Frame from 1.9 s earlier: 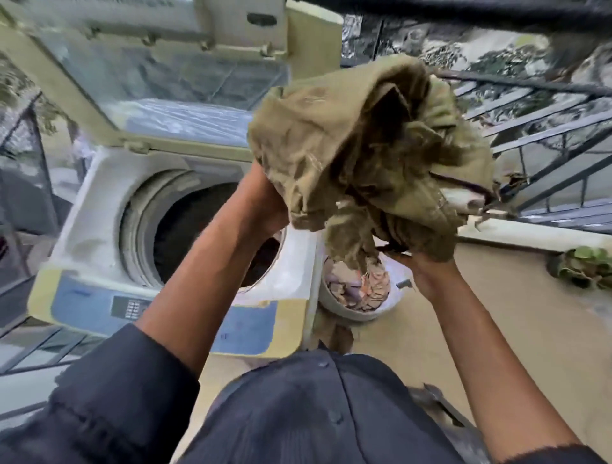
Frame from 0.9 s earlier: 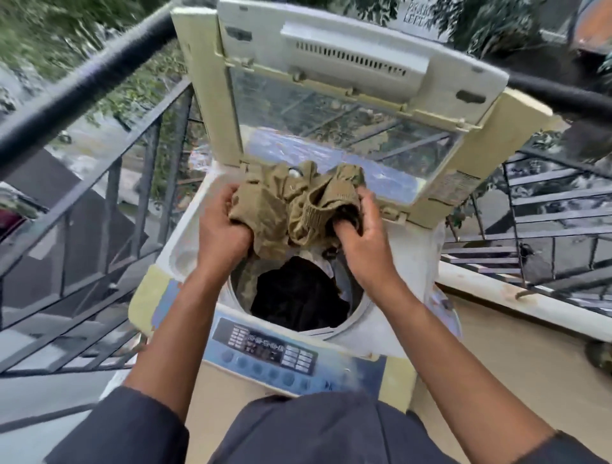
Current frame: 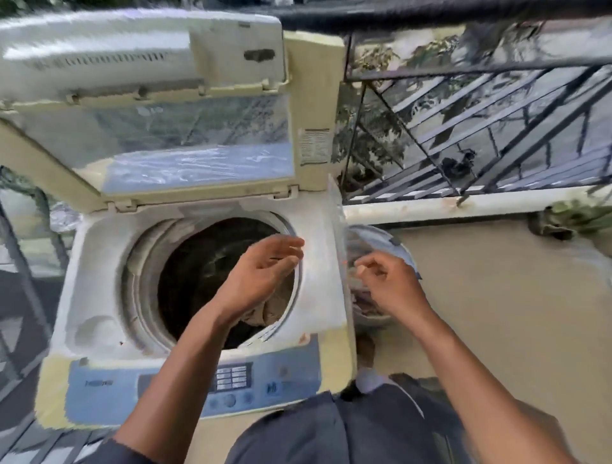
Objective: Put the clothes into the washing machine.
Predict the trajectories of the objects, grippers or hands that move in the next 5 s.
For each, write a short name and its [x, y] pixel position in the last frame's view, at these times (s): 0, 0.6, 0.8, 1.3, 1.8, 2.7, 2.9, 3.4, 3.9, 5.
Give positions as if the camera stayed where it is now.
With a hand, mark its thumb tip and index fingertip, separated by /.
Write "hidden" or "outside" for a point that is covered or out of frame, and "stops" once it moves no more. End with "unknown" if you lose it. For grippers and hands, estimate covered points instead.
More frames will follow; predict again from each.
orange, purple and beige patterned sheet: [361, 287] [361, 287] [361, 287] [357, 277] [381, 260] [454, 280] [445, 287] [424, 270] [422, 261] [396, 270]
left hand: [293, 260]/[304, 246] [396, 281]/[394, 286] [383, 289]/[379, 288] [365, 292]/[360, 283] [395, 283]/[389, 265] [441, 263]/[443, 260] [429, 261]/[428, 262] [395, 225]/[393, 232] [409, 213]/[405, 231] [414, 210]/[424, 210]
right hand: [360, 267]/[354, 267] [395, 287]/[391, 285] [374, 292]/[372, 286] [364, 290]/[366, 287] [394, 283]/[395, 284] [485, 254]/[485, 253] [482, 254]/[485, 252] [458, 227]/[454, 224] [436, 210]/[453, 185] [409, 266]/[401, 271]

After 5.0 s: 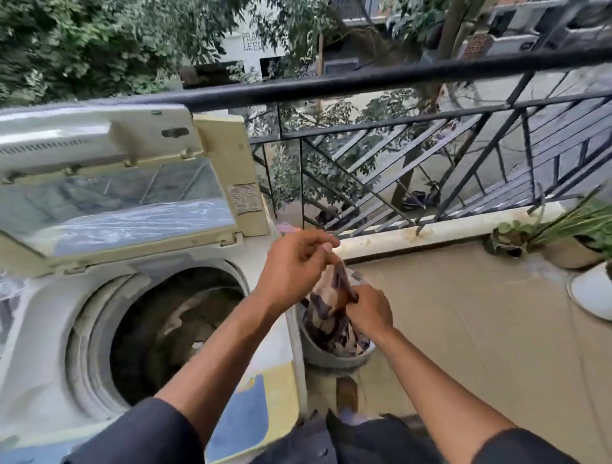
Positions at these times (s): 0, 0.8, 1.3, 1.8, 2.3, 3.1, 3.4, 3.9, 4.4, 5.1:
orange, purple and beige patterned sheet: [330, 301] [320, 298] [362, 251] [354, 269] [327, 241] [345, 271] [339, 259] [311, 248] [322, 273] [342, 250]
left hand: [327, 246]/[337, 245] [294, 233]/[291, 235] [284, 214]/[283, 212] [346, 213]/[336, 209] [325, 164]/[325, 193] [352, 257]/[330, 210] [310, 214]/[315, 217] [280, 144]/[293, 163] [285, 202]/[292, 201] [323, 218]/[327, 213]
right hand: [349, 297]/[343, 303] [343, 296]/[341, 307] [366, 174]/[362, 192] [340, 204]/[331, 210] [335, 276]/[340, 270] [349, 207]/[332, 214] [355, 199]/[339, 197] [350, 283]/[352, 278] [362, 243]/[347, 254] [333, 172]/[350, 189]

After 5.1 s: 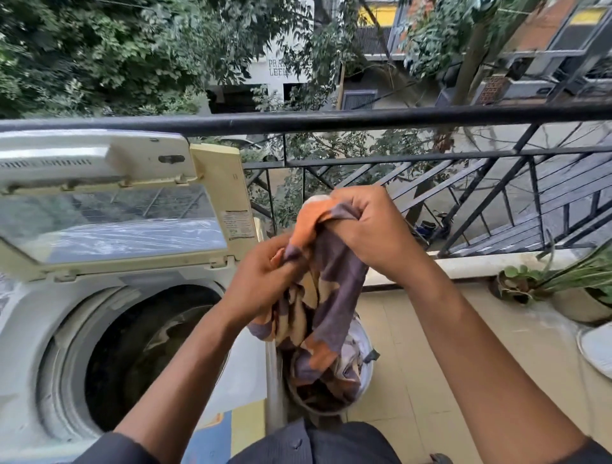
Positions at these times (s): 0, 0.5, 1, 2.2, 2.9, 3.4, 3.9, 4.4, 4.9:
orange, purple and beige patterned sheet: [320, 292] [294, 271] [316, 312] [302, 288] [315, 319] [290, 276] [303, 300] [301, 295] [278, 262]
left hand: [305, 256]/[310, 252] [262, 150]/[279, 180] [265, 215]/[263, 223] [253, 219]/[252, 244] [310, 264]/[311, 247] [259, 218]/[276, 204] [276, 259]/[277, 229] [280, 258]/[282, 247] [264, 227]/[257, 216]
right hand: [317, 213]/[333, 231] [332, 315]/[337, 314] [373, 258]/[367, 260] [371, 294]/[362, 294] [322, 249]/[311, 222] [323, 339]/[321, 320] [349, 266]/[352, 287] [324, 271]/[319, 236] [334, 331]/[334, 328]

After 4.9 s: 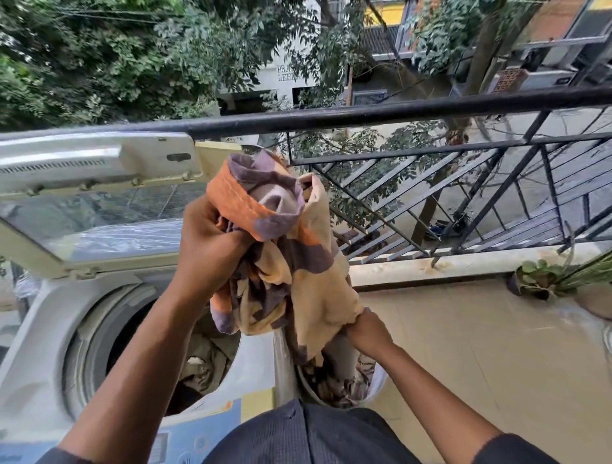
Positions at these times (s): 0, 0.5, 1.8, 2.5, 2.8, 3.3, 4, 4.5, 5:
orange, purple and beige patterned sheet: [282, 254] [309, 289] [309, 275] [309, 280] [320, 299] [297, 256] [315, 294] [323, 309] [296, 264]
left hand: [264, 215]/[258, 206] [319, 293]/[303, 217] [275, 233]/[265, 223] [313, 256]/[293, 220] [318, 247]/[302, 213] [273, 186]/[262, 150] [294, 245]/[286, 213] [318, 259]/[310, 236] [241, 197]/[232, 156]
right hand: [341, 323]/[341, 321] [328, 242]/[317, 244] [373, 239]/[366, 250] [336, 237]/[327, 221] [330, 228]/[319, 217] [339, 314]/[340, 303] [344, 238]/[352, 270] [345, 260]/[339, 275] [360, 294]/[347, 301]

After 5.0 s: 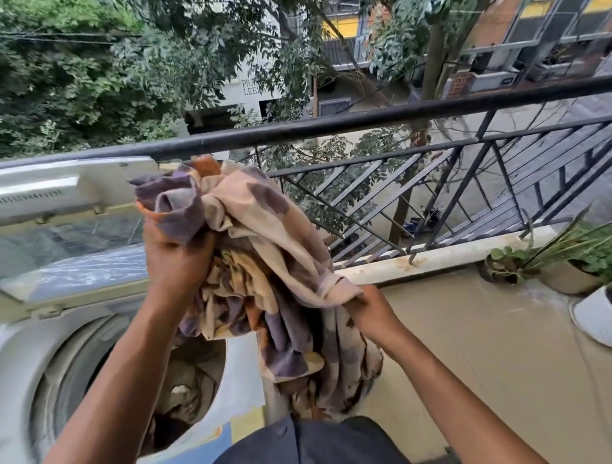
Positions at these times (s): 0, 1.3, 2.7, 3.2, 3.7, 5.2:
orange, purple and beige patterned sheet: [273, 277] [261, 259] [306, 305] [261, 248] [288, 267] [281, 265]
left hand: [210, 216]/[197, 177] [209, 184]/[210, 166] [299, 261]/[285, 238] [210, 191]/[181, 172] [251, 229]/[223, 210] [235, 247]/[217, 215]
right hand: [340, 299]/[328, 308] [336, 318]/[335, 312] [291, 234]/[278, 231] [343, 353]/[347, 307] [352, 239]/[347, 233] [348, 312]/[352, 311]

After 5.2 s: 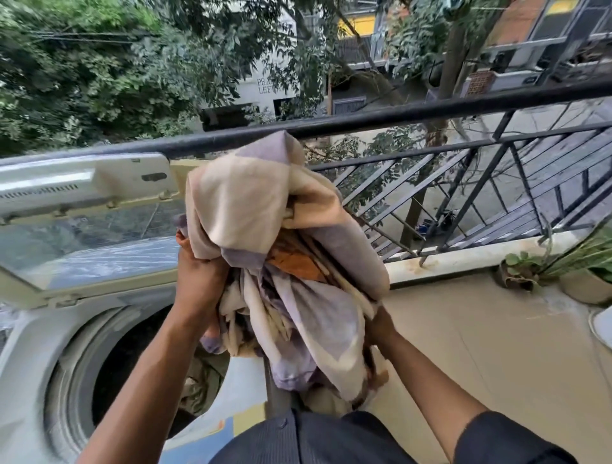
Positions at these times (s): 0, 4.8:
orange, purple and beige patterned sheet: [287, 263] [172, 370]
left hand: [241, 243]/[224, 211] [163, 387]/[153, 355]
right hand: [354, 312]/[358, 311] [201, 374]/[211, 350]

